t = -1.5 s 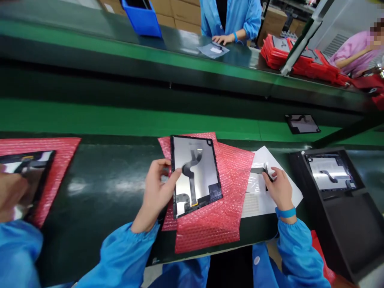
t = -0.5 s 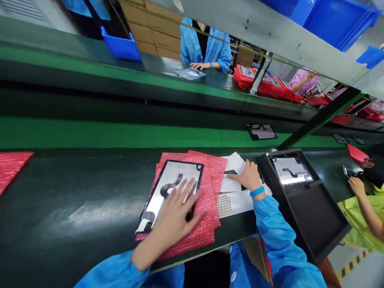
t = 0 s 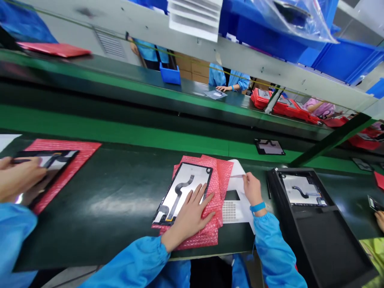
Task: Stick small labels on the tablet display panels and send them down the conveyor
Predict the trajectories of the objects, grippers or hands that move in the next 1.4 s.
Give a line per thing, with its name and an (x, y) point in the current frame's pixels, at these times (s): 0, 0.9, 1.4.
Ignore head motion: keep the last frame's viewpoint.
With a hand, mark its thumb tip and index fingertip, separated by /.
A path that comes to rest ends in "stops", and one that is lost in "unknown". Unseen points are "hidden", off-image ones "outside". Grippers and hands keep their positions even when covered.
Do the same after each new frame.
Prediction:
bunch of white backing sheets: (238, 178) (196, 191) (202, 208)
right hand: (245, 177)/(243, 180) (237, 218)/(236, 228) (214, 250)/(220, 245)

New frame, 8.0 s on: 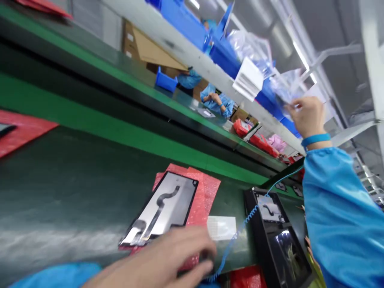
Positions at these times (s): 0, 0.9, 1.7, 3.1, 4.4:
full sheet of small labels: hidden (263, 66) (261, 59) (251, 208) (224, 193)
left hand: (208, 268)/(212, 268) (255, 66)/(250, 72) (254, 76)/(266, 53) (258, 73)/(256, 54) (182, 225)/(195, 198)
right hand: (286, 108)/(289, 106) (269, 72)/(263, 75) (261, 79)/(258, 81) (297, 182)/(295, 181) (214, 208)/(218, 194)

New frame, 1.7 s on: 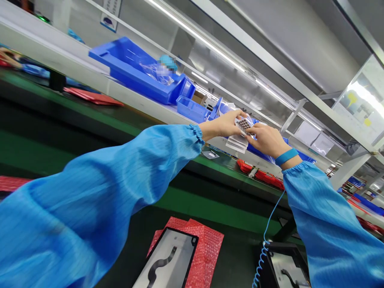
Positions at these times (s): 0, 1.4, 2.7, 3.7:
full sheet of small labels: (244, 125) (251, 284) (228, 255) (229, 251)
left hand: (240, 135)/(247, 118) (243, 133)/(240, 120) outside/(194, 264) outside/(216, 281)
right hand: (246, 136)/(245, 136) (303, 236)/(303, 233) (217, 279)/(223, 255) (260, 286)/(258, 277)

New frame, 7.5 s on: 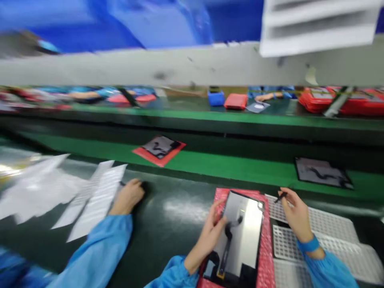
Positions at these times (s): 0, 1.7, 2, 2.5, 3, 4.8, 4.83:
tablet display panel with flex cable: (238, 238) (228, 246) (234, 249) (235, 241) (236, 235) (225, 252) (225, 252)
tablet display panel with flex cable: (323, 173) (323, 173) (323, 173) (323, 173) (323, 173) (246, 155) (243, 154)
black tweezers: (280, 197) (271, 232) (276, 232) (275, 234) (274, 237) hidden hidden
red bubble wrap pouch: (264, 244) (264, 244) (264, 244) (226, 135) (208, 129) (215, 144) (215, 144)
right hand: (280, 196)/(280, 190) (258, 238)/(264, 222) (262, 229)/(269, 222) unknown

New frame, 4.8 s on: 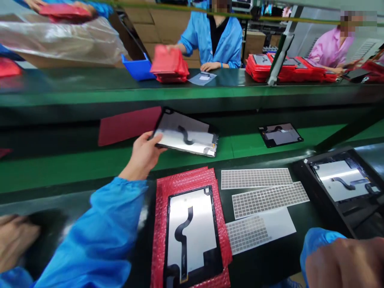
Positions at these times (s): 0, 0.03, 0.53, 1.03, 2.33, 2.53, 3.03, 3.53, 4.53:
tablet display panel with flex cable: (187, 133) (180, 132) (150, 190) (121, 247) (111, 254) stops
black tweezers: hidden hidden hidden (256, 175) (240, 172) (240, 171) (238, 169) (237, 171) (225, 197)
left hand: (162, 132)/(160, 132) (153, 131)/(152, 131) unknown

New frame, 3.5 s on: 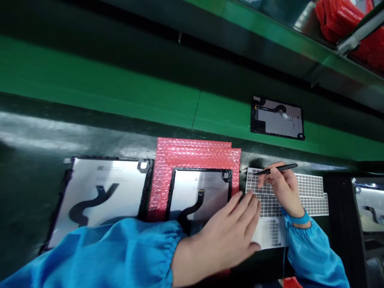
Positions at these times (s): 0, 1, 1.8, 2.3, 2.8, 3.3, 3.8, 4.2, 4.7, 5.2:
black tweezers: (276, 169) (250, 195) (272, 200) (273, 223) (274, 224) (294, 225) (300, 226) (301, 225) (309, 225) (197, 193)
left hand: (263, 246)/(257, 207) (223, 236)/(227, 211) (226, 232)/(229, 206) (237, 255)/(240, 229) (237, 279)/(240, 238) (243, 273)/(244, 237) (265, 280)/(266, 236) (264, 277)/(265, 235) (266, 281)/(267, 235) (210, 255)/(203, 218)
right hand: (271, 167)/(268, 168) (244, 196)/(242, 195) (261, 202)/(258, 201) (266, 225)/(264, 220) (263, 225)/(262, 222) (296, 224)/(292, 223) (295, 224)/(293, 223) (296, 222)/(293, 221) (305, 222)/(303, 226) (180, 197)/(188, 193)

